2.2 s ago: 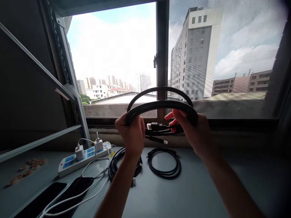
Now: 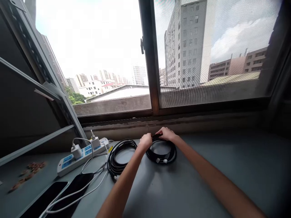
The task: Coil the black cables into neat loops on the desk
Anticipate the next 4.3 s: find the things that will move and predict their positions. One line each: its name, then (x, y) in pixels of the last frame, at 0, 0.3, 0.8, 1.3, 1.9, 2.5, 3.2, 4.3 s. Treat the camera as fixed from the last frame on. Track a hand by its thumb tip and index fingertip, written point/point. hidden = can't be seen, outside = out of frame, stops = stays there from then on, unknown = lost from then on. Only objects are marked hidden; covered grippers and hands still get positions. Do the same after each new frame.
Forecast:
left hand: (155, 139)/(152, 138) (151, 136)/(149, 135) (141, 142)/(140, 143) (136, 159)/(132, 161) (134, 159)/(132, 161) (136, 157)/(133, 161) (136, 158)/(136, 160) (134, 161)/(135, 163)
right hand: (161, 138)/(156, 135) (160, 137)/(158, 134) (163, 115)/(160, 115) (184, 155)/(189, 161) (184, 158)/(189, 164) stops

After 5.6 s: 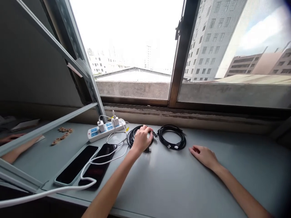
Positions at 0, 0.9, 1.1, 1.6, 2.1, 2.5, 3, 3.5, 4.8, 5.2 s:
black HDMI cable: (139, 137) (139, 137) (141, 136) (148, 117) (148, 117) (163, 107) (185, 102) (193, 106) (169, 109) (163, 109)
left hand: (150, 133)/(153, 132) (138, 129)/(136, 128) (138, 127)/(137, 127) (152, 107)/(147, 115) (165, 102)/(168, 106) (165, 101)/(167, 99) (165, 97)/(169, 99) (171, 104)/(166, 116) (173, 106)/(167, 97) (168, 103)/(161, 95)
right hand: (190, 148)/(195, 155) (189, 148)/(195, 156) (190, 148)/(196, 156) (190, 148)/(195, 155) (191, 124)/(190, 137) (154, 109)/(158, 113) (177, 100)/(175, 105) (194, 95)/(188, 102) (166, 112)/(170, 129) (170, 109)/(168, 122)

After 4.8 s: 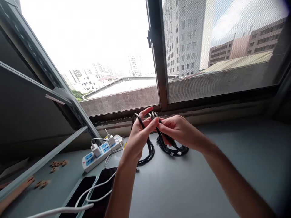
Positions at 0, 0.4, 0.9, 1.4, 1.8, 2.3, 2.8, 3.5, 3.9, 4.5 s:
black HDMI cable: (154, 126) (146, 129) (144, 125) (145, 128) (142, 126) (147, 127) (147, 121) (163, 132) (161, 128) (168, 127)
left hand: (160, 118)/(154, 108) (154, 116)/(147, 107) (133, 111)/(129, 107) (129, 108)/(126, 104) (116, 107)/(114, 102) (107, 107)/(119, 122) (100, 110)/(115, 133) (153, 116)/(159, 143) (150, 117)/(154, 138) (166, 128)/(157, 106)
right hand: (155, 126)/(164, 143) (158, 122)/(161, 136) (172, 106)/(167, 113) (160, 123)/(162, 114) (169, 111)/(168, 118) (185, 105)/(187, 104) (168, 115)/(161, 107) (157, 124)/(160, 104) (156, 139)/(151, 119) (161, 126)/(158, 112)

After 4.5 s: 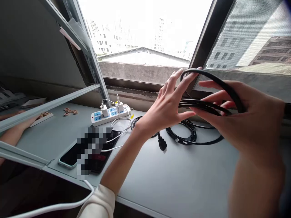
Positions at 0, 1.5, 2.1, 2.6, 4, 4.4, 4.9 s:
black HDMI cable: (202, 109) (196, 88) (183, 110) (186, 120) (182, 125) stops
left hand: (199, 109)/(206, 75) (174, 83)/(162, 99) (174, 100)/(164, 104) (178, 113)/(176, 112) (171, 124)/(172, 118) (181, 139)/(185, 139) (181, 141)/(182, 131)
right hand: (195, 105)/(203, 84) (207, 84)/(200, 95) (187, 97)/(190, 87) (189, 110)/(189, 110) (203, 104)/(200, 103) outside (212, 102)/(205, 101)

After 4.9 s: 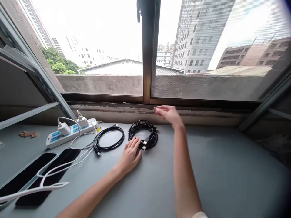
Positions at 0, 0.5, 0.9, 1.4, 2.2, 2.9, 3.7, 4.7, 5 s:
right hand: (157, 110)/(155, 110) (141, 126)/(142, 123) (143, 125)/(145, 122) (143, 121)/(144, 119) (148, 117)/(146, 118) (147, 122)/(148, 123) (139, 117)/(139, 120) (145, 124)/(145, 121) (144, 125)/(142, 122)

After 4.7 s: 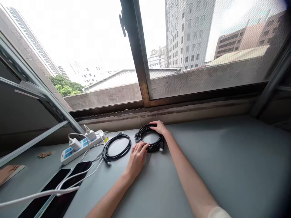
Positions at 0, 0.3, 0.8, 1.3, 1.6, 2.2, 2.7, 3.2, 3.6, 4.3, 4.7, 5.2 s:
left hand: (145, 150)/(150, 144) (144, 150)/(149, 144) (146, 152)/(150, 144) (146, 155)/(152, 148) (150, 160)/(157, 156) (148, 157)/(153, 157) (147, 156)/(151, 157) (144, 154)/(149, 154) (143, 153)/(147, 154) (145, 154)/(148, 157) stops
right hand: (150, 127)/(149, 124) (149, 128)/(146, 126) (149, 128)/(149, 126) (150, 122)/(148, 121) (151, 118)/(150, 117) (156, 105)/(150, 105) (150, 110)/(144, 109) (131, 128)/(125, 127) (123, 132)/(120, 128) (115, 141)/(121, 132) (124, 131)/(127, 131) (134, 116)/(137, 125)

